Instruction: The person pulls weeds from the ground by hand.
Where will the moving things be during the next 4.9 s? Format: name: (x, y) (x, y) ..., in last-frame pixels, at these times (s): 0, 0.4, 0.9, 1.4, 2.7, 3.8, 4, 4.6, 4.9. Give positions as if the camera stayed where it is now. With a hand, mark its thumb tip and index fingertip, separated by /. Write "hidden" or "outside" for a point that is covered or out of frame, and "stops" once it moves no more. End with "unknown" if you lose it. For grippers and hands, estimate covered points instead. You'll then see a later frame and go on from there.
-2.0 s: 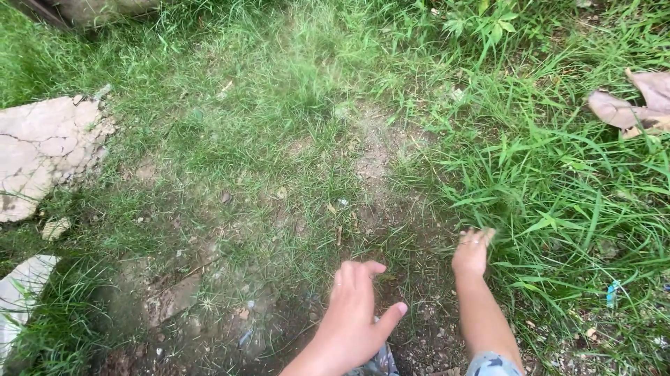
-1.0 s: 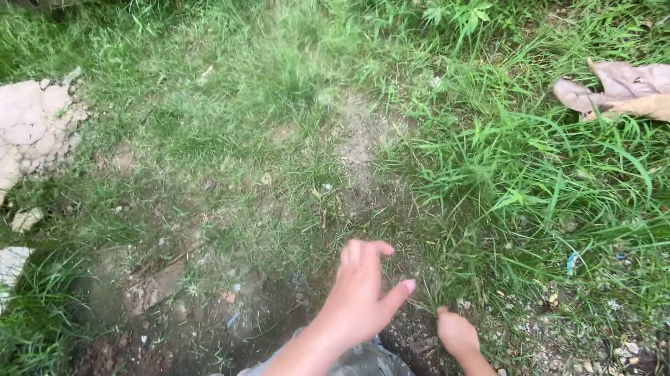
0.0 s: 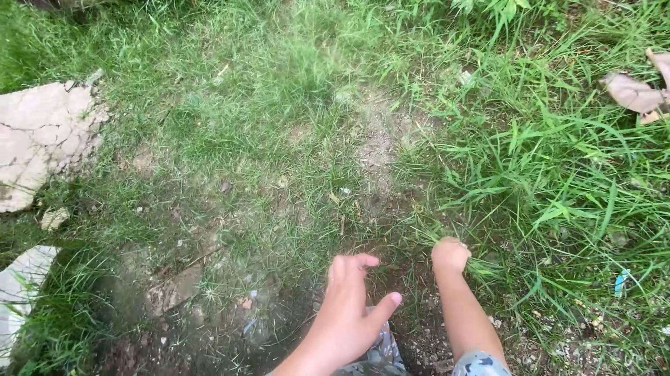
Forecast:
bunch of long green weeds: (456, 251) (453, 262) (486, 260) (482, 268) (520, 266) (541, 303) (527, 297) (436, 239) (337, 267)
left hand: (395, 297)/(371, 261) (396, 297)/(372, 264) (405, 301)/(376, 266) (394, 300)/(370, 268) (398, 309)/(373, 275) (364, 260)/(351, 207) (343, 249)/(326, 200) (344, 284)/(324, 253) (331, 286)/(336, 272)
right hand: (444, 244)/(454, 242) (443, 262)/(443, 264) (474, 251)/(485, 246) (478, 276)/(477, 275) (506, 266)/(518, 255) (562, 305)/(570, 311) (544, 315)/(543, 314) (430, 248)/(445, 243) (331, 273)/(340, 242)

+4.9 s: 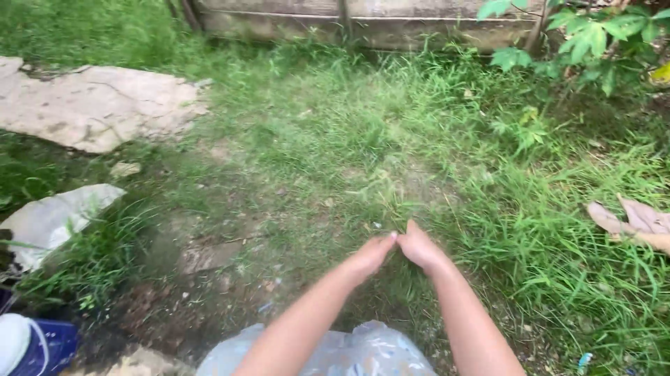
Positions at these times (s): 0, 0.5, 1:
bunch of long green weeds: (398, 235) (320, 234) (310, 242)
left hand: (397, 240)/(391, 245) (316, 216)/(331, 219) (304, 220)/(307, 227)
right hand: (396, 234)/(402, 221) (320, 233)/(321, 230) (304, 237)/(308, 215)

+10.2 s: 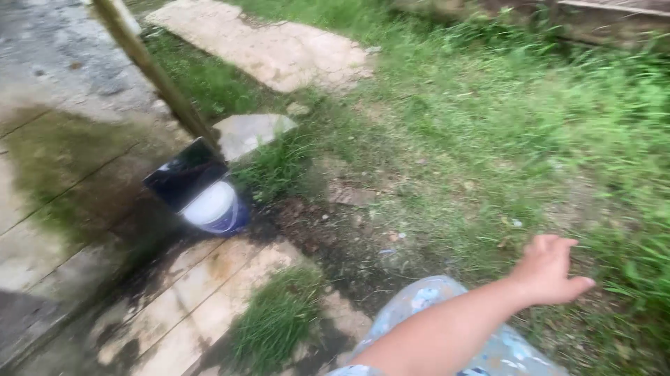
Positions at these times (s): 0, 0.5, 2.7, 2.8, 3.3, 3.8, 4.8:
small tuft of grass: hidden hidden hidden hidden outside (609, 347) (590, 339)
left hand: (589, 283)/(567, 238) (517, 268)/(512, 230) (377, 240)/(390, 231) (380, 241)/(393, 231) (380, 224)/(384, 225) (371, 225)/(376, 227) (377, 227)/(382, 228)

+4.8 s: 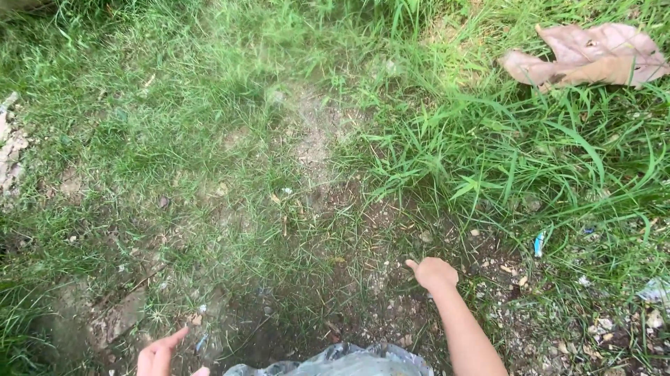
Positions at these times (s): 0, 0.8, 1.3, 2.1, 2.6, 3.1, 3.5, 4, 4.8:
small tuft of grass: (421, 257) (418, 229) (398, 234) (346, 223) (339, 234) (331, 200) (326, 216) (329, 238) (342, 243)
left hand: (170, 343)/(183, 330) (205, 375)/(179, 341) outside/(177, 344) outside/(176, 348) outside/(176, 361) outside/(174, 368) outside/(172, 361) outside/(163, 352) outside/(166, 336)
right hand: (412, 263)/(426, 274) (415, 231)/(418, 242) (394, 245)/(400, 247) (342, 230)/(354, 241) (341, 245)/(344, 247) (328, 207)/(340, 214) (330, 228)/(336, 228) (326, 250)/(342, 253) (340, 251)/(349, 257)

